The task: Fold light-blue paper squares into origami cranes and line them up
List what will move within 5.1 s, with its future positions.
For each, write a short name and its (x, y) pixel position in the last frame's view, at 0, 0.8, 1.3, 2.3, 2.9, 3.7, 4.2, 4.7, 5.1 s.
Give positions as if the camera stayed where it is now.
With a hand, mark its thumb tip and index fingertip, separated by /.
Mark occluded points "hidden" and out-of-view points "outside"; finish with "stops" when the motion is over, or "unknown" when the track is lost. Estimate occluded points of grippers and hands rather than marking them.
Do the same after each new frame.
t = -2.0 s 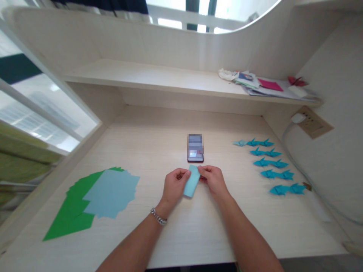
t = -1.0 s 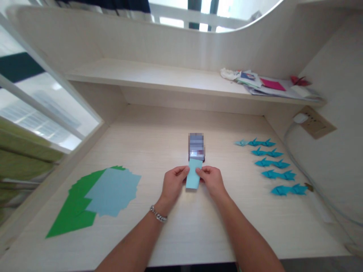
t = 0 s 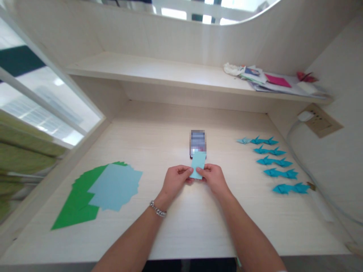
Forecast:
light-blue folded paper: (198, 165) (198, 165) (197, 165) (195, 170) (197, 175) (196, 175) (197, 182) (198, 185) (198, 180)
right hand: (196, 169)/(197, 171) (197, 169)/(198, 170) (196, 168)/(196, 170) (198, 167)/(199, 171) (207, 160)/(203, 163) (210, 153)/(204, 155) (203, 169)/(202, 171) (202, 176)/(201, 179) (202, 181)/(202, 189)

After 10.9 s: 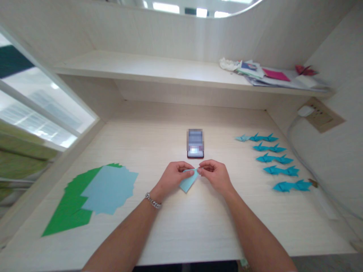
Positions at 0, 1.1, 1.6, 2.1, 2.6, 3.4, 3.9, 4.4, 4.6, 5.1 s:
right hand: (198, 171)/(199, 167) (198, 171)/(197, 168) (199, 171)/(197, 171) (199, 171)/(197, 171) (199, 172)/(197, 172) (197, 173)/(195, 173) (198, 173)/(196, 169) (200, 173)/(200, 177) stops

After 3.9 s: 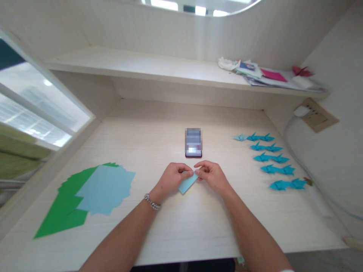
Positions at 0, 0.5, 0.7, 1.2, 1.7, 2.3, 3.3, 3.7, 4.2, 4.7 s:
light-blue folded paper: (188, 182) (187, 182) (187, 182) (187, 181) (190, 175) (189, 180) (189, 185) (194, 179) (195, 175) (193, 178)
left hand: (194, 173)/(194, 175) (193, 173)/(192, 175) (193, 173)/(192, 175) (193, 172)/(191, 175) (193, 168)/(192, 170) (194, 175)/(194, 177) (191, 180)/(194, 183) (191, 173)/(195, 167) (192, 173)/(193, 174) (192, 173)/(194, 171)
right hand: (196, 172)/(194, 168) (198, 172)/(198, 176) (198, 171)/(198, 174) (197, 171)/(198, 176) (198, 169)/(199, 174) (196, 176)/(194, 178) (199, 179)/(199, 181) (207, 173)/(207, 174) (201, 168)/(199, 166) (198, 173)/(196, 171)

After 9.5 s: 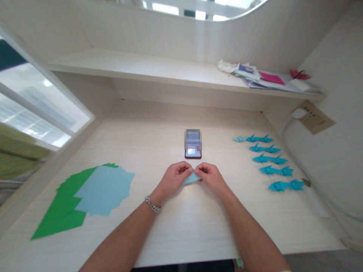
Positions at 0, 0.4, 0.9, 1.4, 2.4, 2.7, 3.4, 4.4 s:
light-blue folded paper: (192, 178) (192, 178) (190, 173) (189, 171) (189, 169) (191, 179) (194, 177) (194, 168)
left hand: (194, 170)/(194, 174) (194, 170)/(193, 174) (190, 166)/(189, 171) (188, 164)/(188, 167) (186, 163)/(186, 166) (191, 172)/(192, 175) (194, 176)/(196, 167) (196, 177)/(196, 163)
right hand: (195, 171)/(196, 173) (196, 171)/(197, 174) (197, 171)/(198, 175) (199, 169)/(199, 173) (202, 168)/(200, 169) (198, 173)/(198, 175) (202, 169)/(202, 172) (195, 172)/(194, 168)

